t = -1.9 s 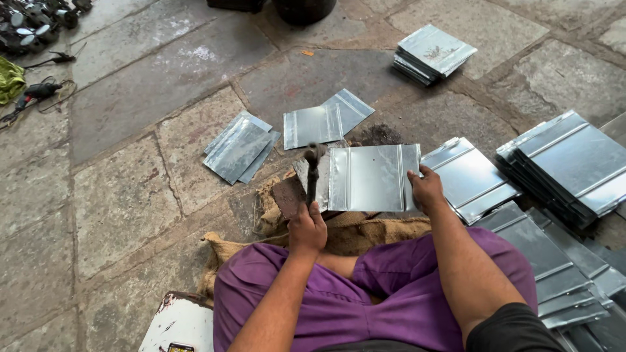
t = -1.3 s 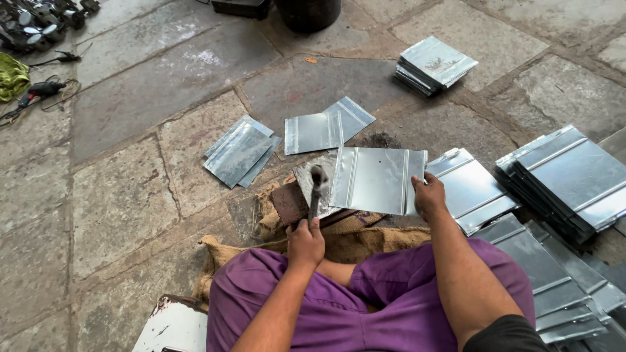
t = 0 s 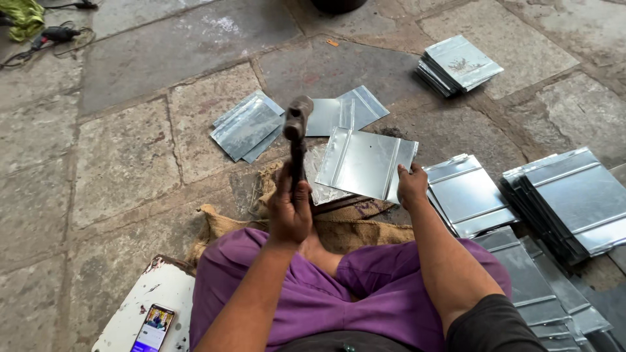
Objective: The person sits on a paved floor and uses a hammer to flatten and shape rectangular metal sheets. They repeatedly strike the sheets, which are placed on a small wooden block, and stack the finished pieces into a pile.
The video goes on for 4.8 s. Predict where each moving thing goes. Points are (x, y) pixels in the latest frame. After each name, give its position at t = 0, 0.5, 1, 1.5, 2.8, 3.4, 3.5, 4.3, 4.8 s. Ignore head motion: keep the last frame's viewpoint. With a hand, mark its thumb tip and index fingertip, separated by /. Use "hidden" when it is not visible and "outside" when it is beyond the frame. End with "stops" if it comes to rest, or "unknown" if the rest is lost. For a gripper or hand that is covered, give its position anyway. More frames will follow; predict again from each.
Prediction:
ball-peen hammer: (297, 147) (318, 169) (314, 180) (321, 186) (317, 177) (326, 172) (326, 155) (314, 162) (305, 140)
ridged metal sheet with small hole: (367, 164) (367, 166) (370, 162) (367, 157) (370, 150) (366, 149) (366, 150) (367, 155) (362, 157)
left hand: (303, 186)/(293, 162) (316, 204)/(313, 181) (310, 209)/(305, 191) (316, 208)/(309, 190) (314, 200)/(308, 187) (318, 199)/(318, 189) (318, 187)/(318, 174) (314, 194)/(309, 177) (306, 180)/(302, 160)
right hand: (400, 165)/(402, 164) (399, 164)/(403, 160) (403, 162)/(405, 159) (400, 158)/(399, 157) (400, 151)/(400, 149) (400, 150)/(398, 148) (400, 150)/(397, 148) (397, 155)/(395, 153) (396, 155)/(397, 152)

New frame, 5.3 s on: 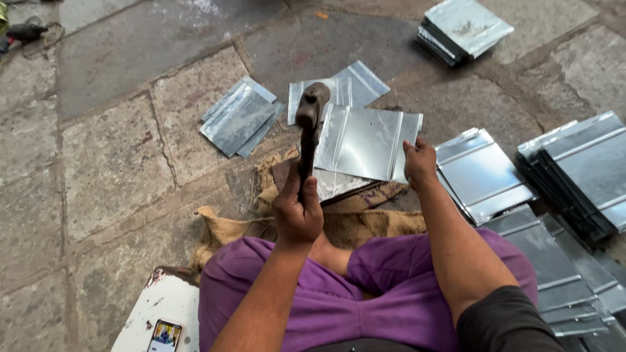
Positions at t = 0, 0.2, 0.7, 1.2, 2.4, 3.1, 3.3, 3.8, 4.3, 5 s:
ball-peen hammer: (309, 139) (324, 175) (309, 145) (306, 135) (292, 140) (324, 160) (336, 157) (333, 172) (322, 157) (334, 170)
left hand: (312, 184)/(306, 165) (322, 198)/(314, 183) (315, 181)/(310, 162) (313, 180)/(311, 159) (308, 182)/(301, 163) (326, 191)/(321, 175) (331, 188)/(326, 180) (329, 193)/(322, 185) (321, 191)/(316, 176) (327, 191)/(322, 183)

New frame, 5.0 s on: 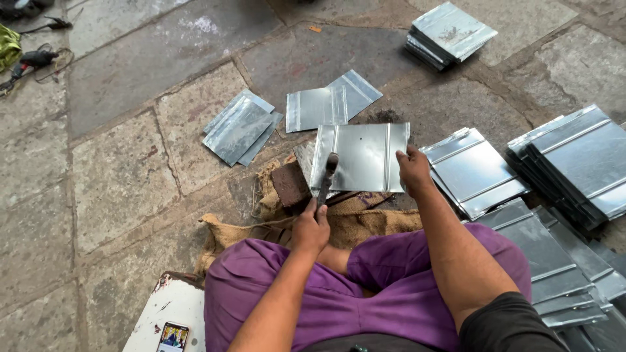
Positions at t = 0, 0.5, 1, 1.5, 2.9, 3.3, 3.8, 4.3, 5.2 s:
ball-peen hammer: (328, 177) (314, 159) (294, 126) (285, 121) (292, 149) (278, 106) (310, 143) (324, 170) (269, 85)
left hand: (322, 197)/(317, 190) (316, 191)/(311, 177) (305, 174)/(297, 153) (293, 167)/(291, 156) (304, 182)/(301, 169) (292, 158)/(293, 146) (310, 176)/(314, 179) (321, 187)/(318, 182) (285, 145)/(279, 125)

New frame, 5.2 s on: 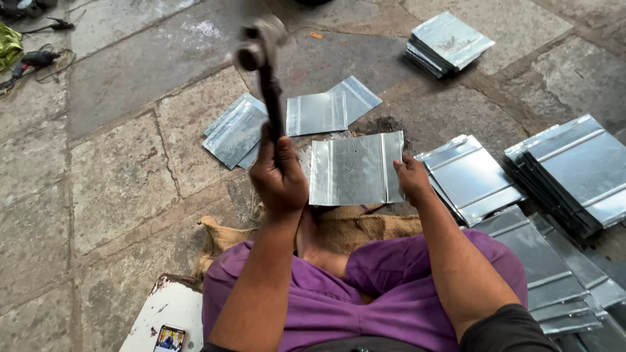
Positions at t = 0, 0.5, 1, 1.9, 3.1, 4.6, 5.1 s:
ball-peen hammer: (270, 88) (302, 128) (327, 165) (262, 85) (304, 113) (294, 119) (309, 139)
left hand: (285, 147)/(279, 127) (302, 163)/(303, 158) (321, 184)/(316, 182) (282, 142)/(285, 131) (304, 152)/(299, 140) (308, 164)/(295, 138) (317, 176)/(309, 153)

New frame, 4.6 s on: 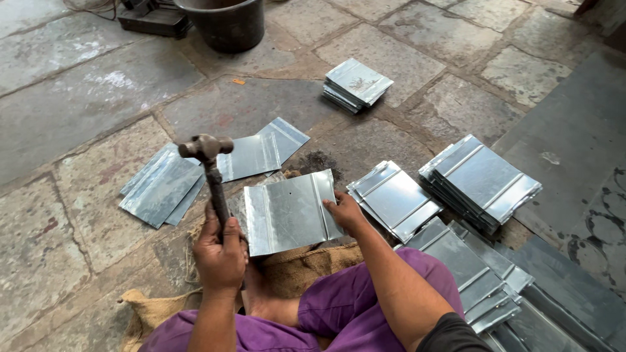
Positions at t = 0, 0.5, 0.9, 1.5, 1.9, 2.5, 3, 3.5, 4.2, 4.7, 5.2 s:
ball-peen hammer: (213, 178) (233, 194) (216, 158) (203, 125) (256, 190) (256, 200) (251, 218) (259, 219) (242, 222) (252, 219) (256, 234)
ridged metal sheet with small hole: (291, 212) (293, 212) (294, 213) (294, 212) (294, 215) (297, 209) (297, 209) (296, 207) (297, 201) stops
left hand: (234, 221)/(216, 197) (246, 230)/(236, 207) (241, 206)/(218, 187) (230, 185)/(203, 160) (253, 217)/(240, 199) (257, 227)/(247, 210) (254, 247)/(243, 228) (259, 250)/(250, 232) (251, 261)/(237, 239) (257, 261)/(245, 240) (258, 272)/(245, 250)
right hand: (324, 200)/(326, 195) (324, 201)/(327, 195) (324, 203)/(329, 196) (324, 199)/(329, 192) (324, 202)/(327, 195) (326, 197)/(326, 191) (327, 195)/(328, 190) (327, 194)/(330, 189) (330, 190)/(326, 187) stops

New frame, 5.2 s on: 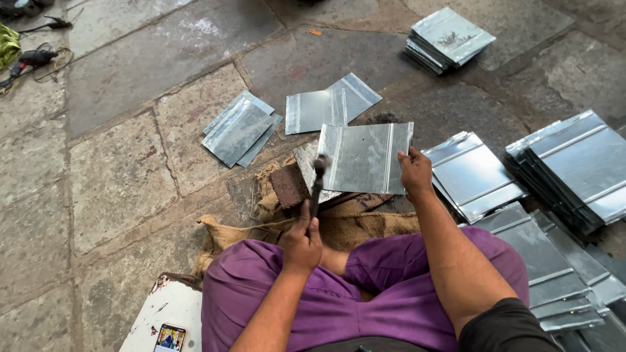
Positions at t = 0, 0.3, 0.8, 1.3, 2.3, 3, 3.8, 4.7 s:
ball-peen hammer: (318, 184) (316, 177) (312, 180) (328, 172) (294, 173) (275, 172) (282, 171) (288, 172)
ridged metal sheet with small hole: (364, 158) (367, 154) (372, 151) (379, 148) (371, 162) (405, 147) (356, 166) (351, 164)
left hand: (316, 219)/(306, 197) (315, 218)/(306, 197) (312, 217)/(305, 197) (328, 203)/(320, 191) (309, 206)/(313, 202) (293, 205)/(292, 190) (296, 205)/(297, 205) (295, 205)/(296, 196)
right hand: (400, 152)/(398, 148) (402, 148)/(399, 146) (410, 149)/(410, 151) (425, 161)/(437, 139) (403, 188)/(405, 174) (459, 160)/(439, 168) (387, 173)/(394, 170) (384, 168)/(391, 165)

